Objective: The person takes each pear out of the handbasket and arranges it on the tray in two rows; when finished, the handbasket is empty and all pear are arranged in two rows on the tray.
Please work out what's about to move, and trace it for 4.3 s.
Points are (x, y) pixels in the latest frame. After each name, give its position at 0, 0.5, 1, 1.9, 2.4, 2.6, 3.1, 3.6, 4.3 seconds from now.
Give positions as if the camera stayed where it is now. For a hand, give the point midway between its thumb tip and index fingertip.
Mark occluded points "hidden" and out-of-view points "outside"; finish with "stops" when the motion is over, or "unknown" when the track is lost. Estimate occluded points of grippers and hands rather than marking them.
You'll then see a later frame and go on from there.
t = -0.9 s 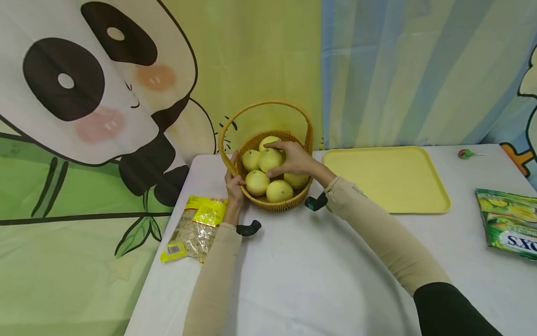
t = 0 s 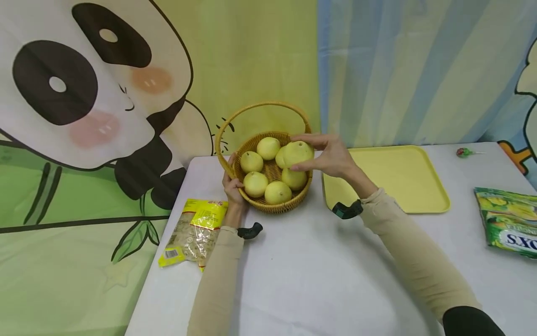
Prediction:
yellow-green pear: (298, 155) (334, 147) (335, 154) stops
right hand: (290, 153) (328, 143) (329, 150) (329, 143) (301, 159) (291, 171) (284, 178) (285, 185) (288, 170)

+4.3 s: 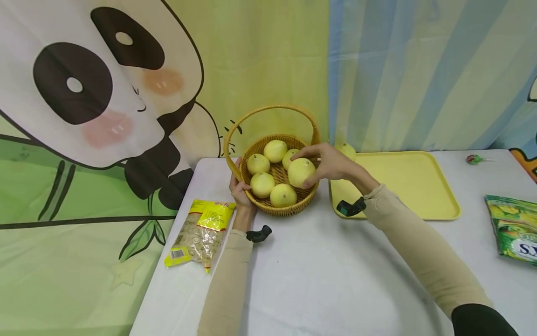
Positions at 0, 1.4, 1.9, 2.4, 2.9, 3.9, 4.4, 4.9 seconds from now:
yellow-green pear: (301, 173) (378, 156) (374, 157) (369, 155) stops
yellow-green pear: (283, 196) (283, 196) (283, 196) (283, 196) (283, 196) (283, 196) (283, 195) (284, 182)
right hand: (296, 173) (373, 152) (368, 152) (362, 148) (347, 139) (273, 172) (269, 186) (272, 169)

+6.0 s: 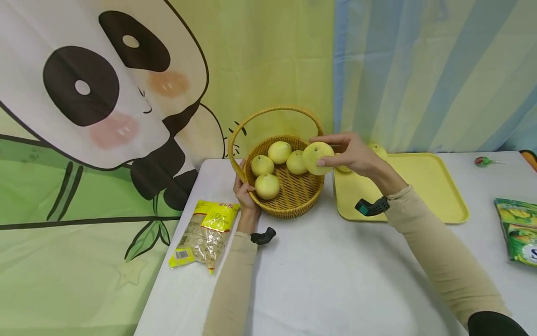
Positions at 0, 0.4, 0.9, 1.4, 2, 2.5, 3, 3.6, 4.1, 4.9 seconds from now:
yellow-green pear: (318, 158) (356, 150) (403, 140) (403, 154) stops
right hand: (313, 152) (355, 144) (404, 132) (404, 146) (400, 147) (400, 148) (392, 138) (307, 160) (286, 153) (286, 159)

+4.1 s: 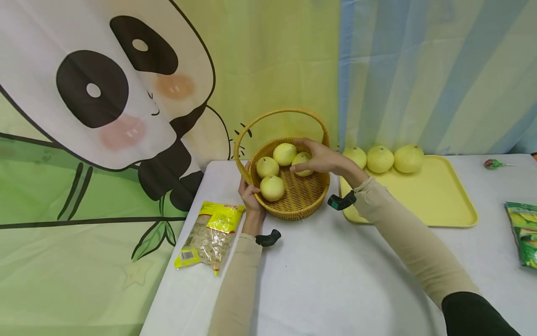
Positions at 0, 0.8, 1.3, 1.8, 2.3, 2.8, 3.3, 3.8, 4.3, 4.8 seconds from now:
yellow-green pear: (303, 164) (295, 170) (293, 173) (310, 171) (378, 159) (442, 153) (442, 160) stops
right hand: (291, 154) (292, 161) (283, 168) (300, 166) (372, 151) (442, 140) (439, 152) (437, 148) (451, 133) (374, 137)

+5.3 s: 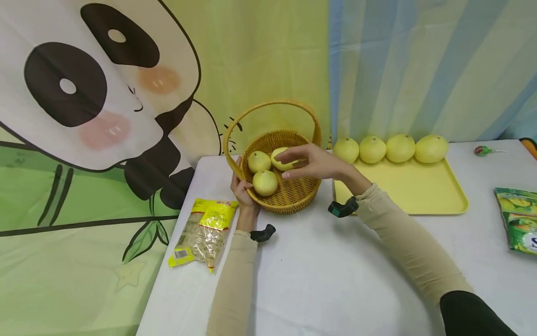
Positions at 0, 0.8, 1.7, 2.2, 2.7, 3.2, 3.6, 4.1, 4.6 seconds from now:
yellow-green pear: (265, 183) (265, 185) (272, 176) (311, 162) (350, 158) (354, 167) (351, 173) stops
right hand: (280, 168) (258, 183) (264, 173) (301, 156) (343, 149) (348, 157) (346, 163) (344, 166) (317, 162)

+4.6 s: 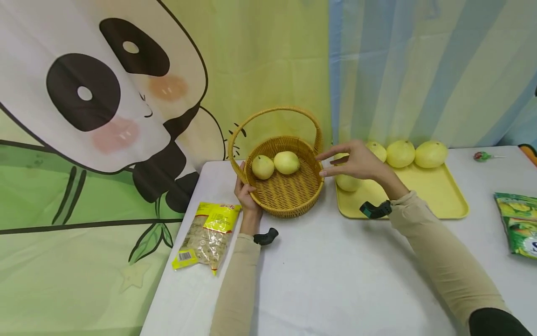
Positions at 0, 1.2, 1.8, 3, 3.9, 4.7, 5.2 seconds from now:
yellow-green pear: (287, 162) (284, 159) (281, 162) (364, 166) (383, 173) (379, 176) (378, 179)
right hand: (319, 166) (277, 160) (272, 160) (357, 154) (378, 166) (372, 172) (355, 165)

